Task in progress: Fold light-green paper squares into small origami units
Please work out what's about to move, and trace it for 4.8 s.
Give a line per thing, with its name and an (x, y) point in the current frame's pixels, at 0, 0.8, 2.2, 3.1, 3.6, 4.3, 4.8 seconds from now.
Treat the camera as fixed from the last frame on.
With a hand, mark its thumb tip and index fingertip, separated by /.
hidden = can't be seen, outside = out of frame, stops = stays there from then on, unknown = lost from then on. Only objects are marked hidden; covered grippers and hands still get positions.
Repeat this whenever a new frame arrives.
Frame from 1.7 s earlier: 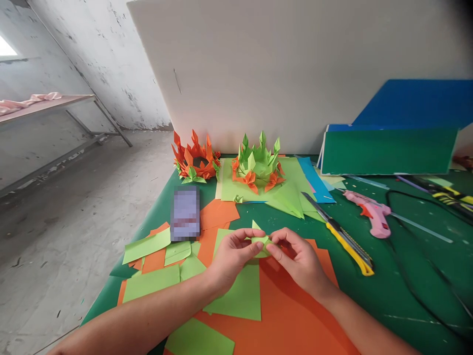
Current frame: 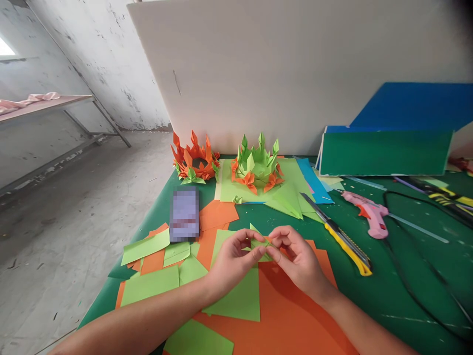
left hand: (267, 246)/(264, 243) (267, 245)/(268, 244) (271, 252)/(266, 241) (261, 237)/(257, 227) (265, 240)/(260, 235) (262, 239)/(258, 233) (265, 245)/(259, 244)
right hand: (269, 246)/(272, 241) (269, 249)/(276, 262) (277, 246)/(293, 265) (278, 243)/(274, 225) (280, 240)/(274, 233) (281, 243)/(276, 241) (278, 248)/(276, 247)

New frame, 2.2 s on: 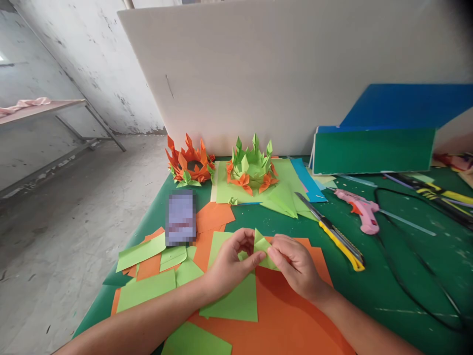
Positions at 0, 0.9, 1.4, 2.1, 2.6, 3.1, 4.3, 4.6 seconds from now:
small folded light-green origami paper: (262, 247) (257, 242) (258, 245) (256, 242) (260, 247) (257, 256) (254, 253) (255, 249)
left hand: (265, 252)/(259, 241) (255, 237)/(251, 227) (258, 240)/(254, 235) (255, 240)/(252, 234) (259, 245)/(253, 244) (258, 243)/(257, 248) (259, 240)/(259, 238) (258, 239)/(258, 236)
right hand: (271, 246)/(286, 264) (271, 243)/(267, 225) (273, 240)/(267, 233) (274, 243)/(269, 240) (272, 248)/(269, 247) (271, 250)/(265, 251) (271, 248)/(257, 240) (272, 244)/(264, 231)

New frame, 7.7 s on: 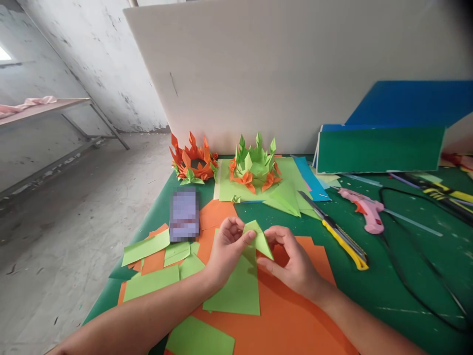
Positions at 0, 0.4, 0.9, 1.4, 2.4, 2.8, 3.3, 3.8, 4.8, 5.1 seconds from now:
left hand: (254, 230)/(243, 230) (255, 232)/(253, 232) (257, 234)/(258, 231) (261, 238)/(258, 229) (262, 243)/(265, 233) (266, 244)/(264, 233) (263, 243)/(266, 236) (262, 246)/(269, 239) (259, 240)/(261, 226) (259, 242)/(263, 228)
right hand: (262, 257)/(266, 237) (270, 250)/(270, 252) (267, 251)/(273, 254) (267, 247)/(267, 249) (264, 244)/(269, 251) (263, 243)/(269, 251) (263, 243)/(274, 250) (265, 240)/(269, 246) (264, 246)/(270, 248) (263, 246)/(268, 249)

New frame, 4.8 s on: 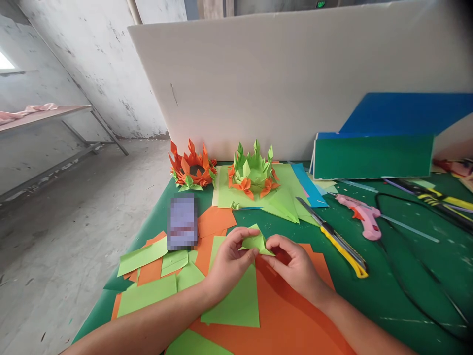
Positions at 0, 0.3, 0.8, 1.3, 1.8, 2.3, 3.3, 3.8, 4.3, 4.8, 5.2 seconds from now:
small folded light-green origami paper: (256, 243) (255, 243) (257, 249) (258, 250) (256, 253) (255, 255) (260, 249) stops
left hand: (258, 248)/(259, 234) (257, 251)/(262, 236) (255, 255)/(268, 244) (259, 254)/(268, 245) (255, 256)/(268, 248) (256, 258)/(270, 252) (261, 252)/(266, 243) (263, 251)/(265, 244) (258, 247)/(256, 239) (261, 245)/(259, 234) (263, 250)/(263, 239)
right hand: (263, 254)/(270, 257) (262, 255)/(267, 258) (262, 253)/(268, 260) (262, 252)/(273, 262) (261, 250)/(273, 260) (260, 252)/(272, 258) (262, 253)/(278, 266) (265, 249)/(272, 269) (266, 248)/(263, 234) (265, 245)/(260, 246) (266, 241)/(268, 249)

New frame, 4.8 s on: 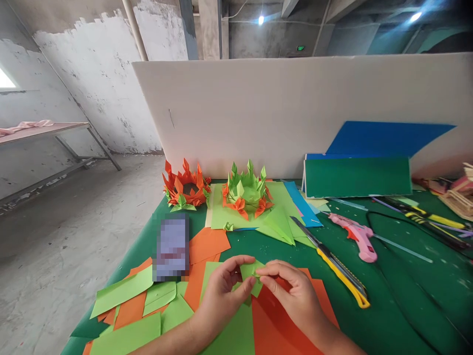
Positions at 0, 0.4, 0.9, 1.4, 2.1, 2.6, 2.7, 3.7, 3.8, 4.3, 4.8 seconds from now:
small folded light-green origami paper: (252, 276) (254, 280) (254, 283) (253, 287) (251, 277) (253, 280) (254, 279) (255, 279) stops
left hand: (257, 277)/(255, 263) (259, 282)/(259, 268) (257, 283)/(263, 271) (256, 286)/(260, 277) (255, 275)/(243, 262) (259, 283)/(250, 270) (259, 282)/(250, 269) (251, 268)/(255, 264) (251, 270)/(255, 264) (253, 274)/(257, 269) (255, 274)/(257, 271)
right hand: (261, 276)/(256, 276) (263, 271)/(265, 280) (263, 273)/(267, 282) (261, 277)/(263, 278) (262, 278)/(263, 281) (261, 278)/(265, 286) (263, 276)/(266, 283) (265, 285)/(256, 286) (265, 286)/(255, 285) (265, 288)/(256, 281) (266, 290)/(252, 285)

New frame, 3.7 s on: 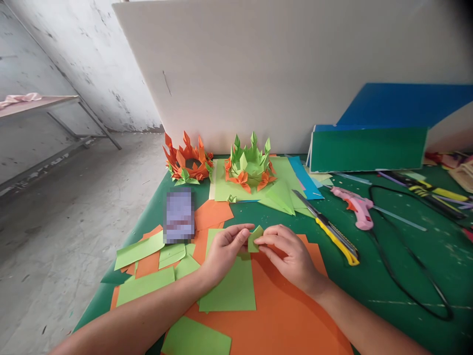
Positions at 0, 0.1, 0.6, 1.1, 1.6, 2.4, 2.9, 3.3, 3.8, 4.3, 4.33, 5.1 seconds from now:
small folded light-green origami paper: (255, 239) (255, 238) (256, 236) (257, 236) (257, 238) (260, 242) (262, 242) (264, 244) (266, 245) (263, 247) (263, 246) (254, 237)
left hand: (251, 229)/(255, 227) (251, 231)/(255, 228) (254, 234)/(257, 232) (255, 234)/(257, 233) (255, 235)/(256, 237) (263, 250)/(271, 236) (261, 248)/(270, 239) (261, 245)/(266, 246) (261, 244)/(262, 242) (262, 243)/(253, 250) (262, 242)/(252, 249) (257, 235)/(253, 245)
right hand: (264, 244)/(256, 244) (263, 244)/(255, 243) (263, 246)/(256, 240) (265, 247)/(252, 243) (264, 249)/(252, 243) (263, 242)/(265, 248) (263, 241)/(267, 248) (262, 238)/(262, 237) (263, 239)/(263, 240) (266, 238)/(261, 230) (267, 238)/(262, 229) (265, 243)/(256, 237)

